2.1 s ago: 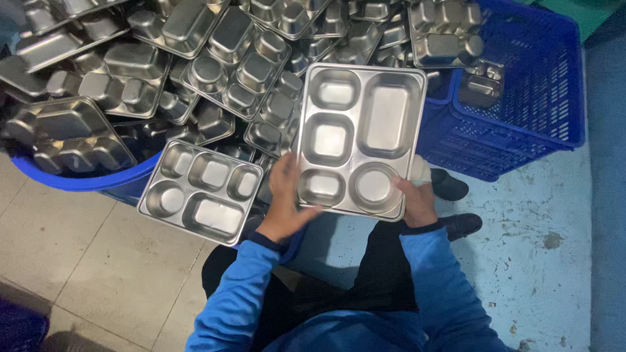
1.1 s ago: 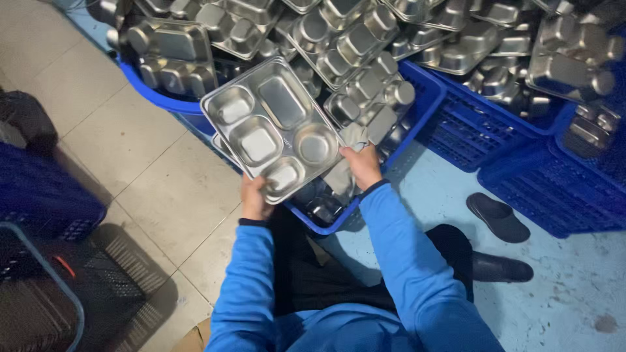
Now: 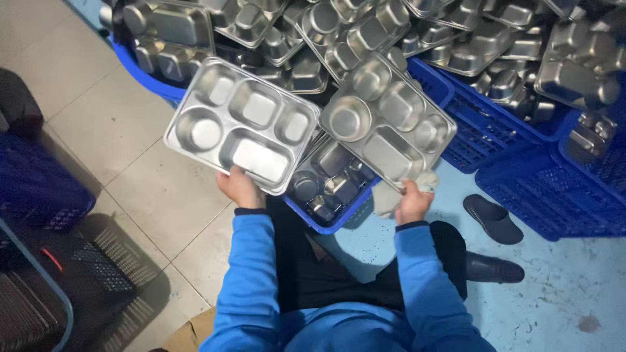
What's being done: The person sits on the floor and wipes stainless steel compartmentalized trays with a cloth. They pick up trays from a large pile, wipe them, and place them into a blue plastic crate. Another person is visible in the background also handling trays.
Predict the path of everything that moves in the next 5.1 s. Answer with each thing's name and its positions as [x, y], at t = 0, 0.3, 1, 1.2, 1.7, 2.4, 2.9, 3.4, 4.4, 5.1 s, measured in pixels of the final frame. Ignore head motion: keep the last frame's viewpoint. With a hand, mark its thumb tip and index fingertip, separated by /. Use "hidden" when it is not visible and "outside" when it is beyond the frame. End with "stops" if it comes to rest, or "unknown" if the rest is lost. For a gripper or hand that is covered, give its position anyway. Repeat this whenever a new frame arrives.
steel five-compartment tray: [388, 122] [409, 105] [458, 39] stops
steel five-compartment tray: [242, 125] [243, 123] [387, 112] [376, 122] [388, 151] [375, 171] [381, 173] [383, 179] [385, 199] [311, 129]
gray wiping cloth: [396, 193] [395, 186] [402, 187] [395, 195] [438, 188] [402, 157] [368, 146] [406, 140] [395, 179] [357, 184]
left hand: [242, 163]/[234, 153] [249, 175]/[236, 162] [357, 152]/[341, 141] [343, 148]/[310, 142] [337, 152]/[338, 138] [334, 170]/[336, 146] [334, 173]/[336, 148] [338, 172]/[341, 145] [340, 175]/[349, 149] [352, 160]/[338, 122]
right hand: [406, 179]/[417, 171] [413, 175]/[432, 173] [400, 179]/[408, 172] [407, 178]/[414, 168] [452, 170]/[446, 162] [414, 143]/[426, 130] [352, 164]/[363, 148] [410, 137]/[421, 134] [396, 174]/[391, 171] [355, 172]/[368, 158]

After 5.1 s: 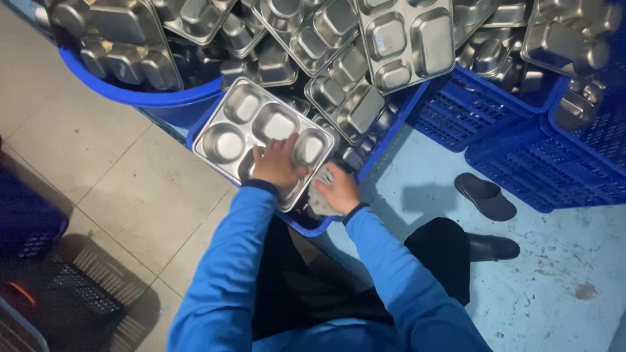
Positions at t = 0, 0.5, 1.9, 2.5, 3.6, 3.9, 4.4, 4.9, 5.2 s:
steel five-compartment tray: [406, 37] [406, 37] [352, 84] [357, 143] [363, 153] [358, 160] [347, 176] [367, 171] [384, 182]
steel five-compartment tray: [264, 143] [245, 163] stops
gray wiping cloth: [321, 193] [357, 157] [344, 195] [361, 216] [354, 222] [350, 222] [375, 233] [403, 147] [432, 170]
left hand: [310, 171]/[290, 133] [368, 116]/[357, 88] [307, 89]/[315, 92] [320, 142]/[326, 147] [321, 152]/[326, 158] [322, 155]/[326, 160] [305, 153]/[314, 159] [329, 166]/[339, 170] [322, 167]/[334, 171]
right hand: [317, 180]/[328, 164] [349, 171]/[357, 154] [341, 178]/[345, 177] [356, 184]/[366, 175] [355, 191]/[360, 186] [354, 191]/[358, 188] [407, 200]/[401, 197] [367, 173]/[387, 145] [455, 141]/[431, 131]

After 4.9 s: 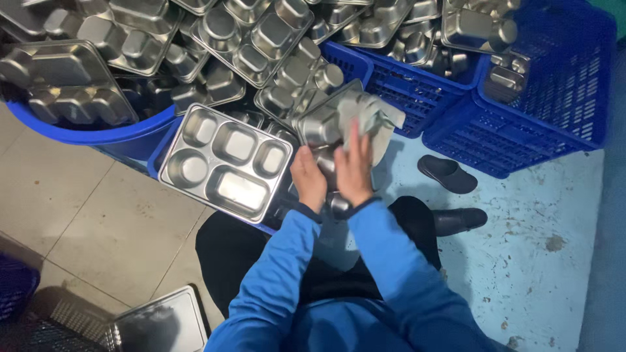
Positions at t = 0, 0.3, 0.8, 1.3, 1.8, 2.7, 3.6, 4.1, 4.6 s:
steel five-compartment tray: [335, 142] [353, 152] [358, 147] [356, 141] [351, 137] [244, 162] [228, 163] stops
steel five-compartment tray: [227, 162] [227, 162] [244, 163] [253, 168] [253, 159] hidden hidden hidden hidden
gray wiping cloth: [372, 122] [405, 143] [402, 173] [377, 170] [372, 168] [271, 176] [328, 158] [341, 157] [339, 153]
left hand: [306, 148]/[317, 152] [299, 150]/[312, 153] [216, 174]/[191, 183] [227, 182]/[197, 190] [289, 159]/[277, 135] [236, 181]/[205, 163] [298, 169]/[296, 143] [304, 165]/[301, 144] [291, 157]/[301, 145]
right hand: [342, 151]/[358, 122] [421, 112]/[399, 107] [405, 120]/[399, 122] [391, 126]/[387, 123] [384, 127]/[384, 122] [271, 175]/[266, 162] [377, 131]/[376, 124] [371, 138]/[356, 128] [388, 142]/[394, 114]

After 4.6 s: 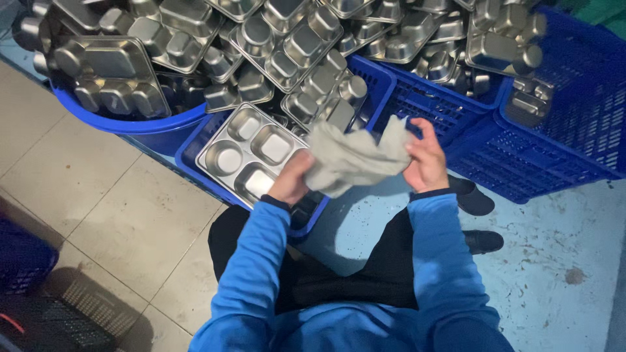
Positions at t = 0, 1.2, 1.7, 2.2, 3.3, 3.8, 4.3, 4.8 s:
steel five-compartment tray: [287, 39] [287, 39] [287, 39] [287, 39] [291, 57] [314, 138] [379, 151] [384, 132]
gray wiping cloth: [358, 156] [347, 155] [363, 160] [365, 148] [337, 155] [385, 175] [367, 158] [370, 185]
left hand: [311, 159]/[321, 148] [292, 148]/[292, 129] [334, 136]/[336, 139] [341, 130]/[330, 117] [248, 88]/[263, 83] [287, 147]/[292, 139] [350, 164]/[356, 166] [331, 152]/[345, 160]
right hand: [407, 147]/[413, 120] [421, 159]/[425, 137] [401, 134]/[393, 131] [368, 159]/[368, 161] [328, 183]/[327, 169] [382, 178]/[366, 168] [371, 157]/[378, 138] [352, 209]/[362, 177]

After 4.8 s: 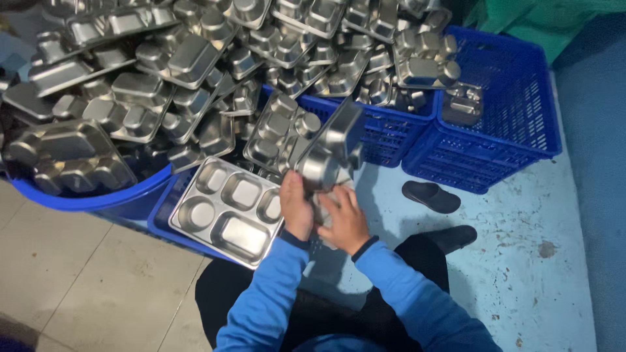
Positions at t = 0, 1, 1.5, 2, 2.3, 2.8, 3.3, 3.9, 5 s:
steel five-compartment tray: [328, 156] [317, 157] [344, 168] [308, 185] [258, 198] [243, 211] [238, 206] stops
steel five-compartment tray: [282, 135] [282, 135] [282, 135] [282, 135] [282, 135] [282, 135] [298, 140] [291, 112] [340, 205]
gray wiping cloth: [331, 203] [362, 197] [347, 180] [383, 181] [338, 176] [322, 194] [332, 185] [324, 189] [350, 177]
left hand: [293, 177]/[306, 183] [261, 183]/[274, 171] [304, 182]/[314, 185] [231, 181]/[248, 178] [194, 193]/[212, 181] [216, 219]/[183, 216] [282, 154]/[259, 148] [253, 149]/[266, 146] [333, 193]/[343, 177]
right hand: [318, 227]/[322, 197] [371, 186]/[370, 182] [347, 187]/[356, 161] [379, 161]/[365, 166] [340, 190]/[334, 178] [341, 184]/[331, 174] [317, 208]/[314, 192] [314, 203]/[313, 200] [351, 206]/[356, 168]

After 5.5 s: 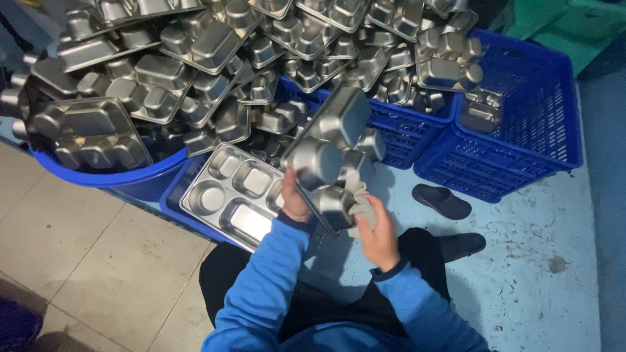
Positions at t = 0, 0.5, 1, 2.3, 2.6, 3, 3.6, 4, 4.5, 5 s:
steel five-compartment tray: [333, 158] [339, 163] [350, 177] [366, 165] [355, 189] [334, 179] [376, 180] [339, 174] [329, 171] [337, 178]
gray wiping cloth: [361, 203] [380, 168] [411, 151] [397, 160] [370, 133] [365, 232] [444, 193] [416, 202] [429, 179] [362, 168]
left hand: [286, 168]/[319, 158] [281, 187]/[306, 169] [294, 198]/[314, 177] [345, 241]/[351, 175] [316, 247]/[342, 190] [277, 211]/[301, 185] [339, 233]/[362, 205] [296, 205]/[301, 196] [285, 200]/[294, 194] [303, 210]/[299, 189]
right hand: [358, 216]/[361, 196] [378, 181]/[380, 165] [407, 151]/[417, 131] [371, 186]/[383, 157] [401, 133]/[383, 130] [397, 178]/[380, 169] [466, 166]/[440, 153] [414, 194]/[418, 188] [423, 184]/[450, 167] [344, 211]/[351, 183]

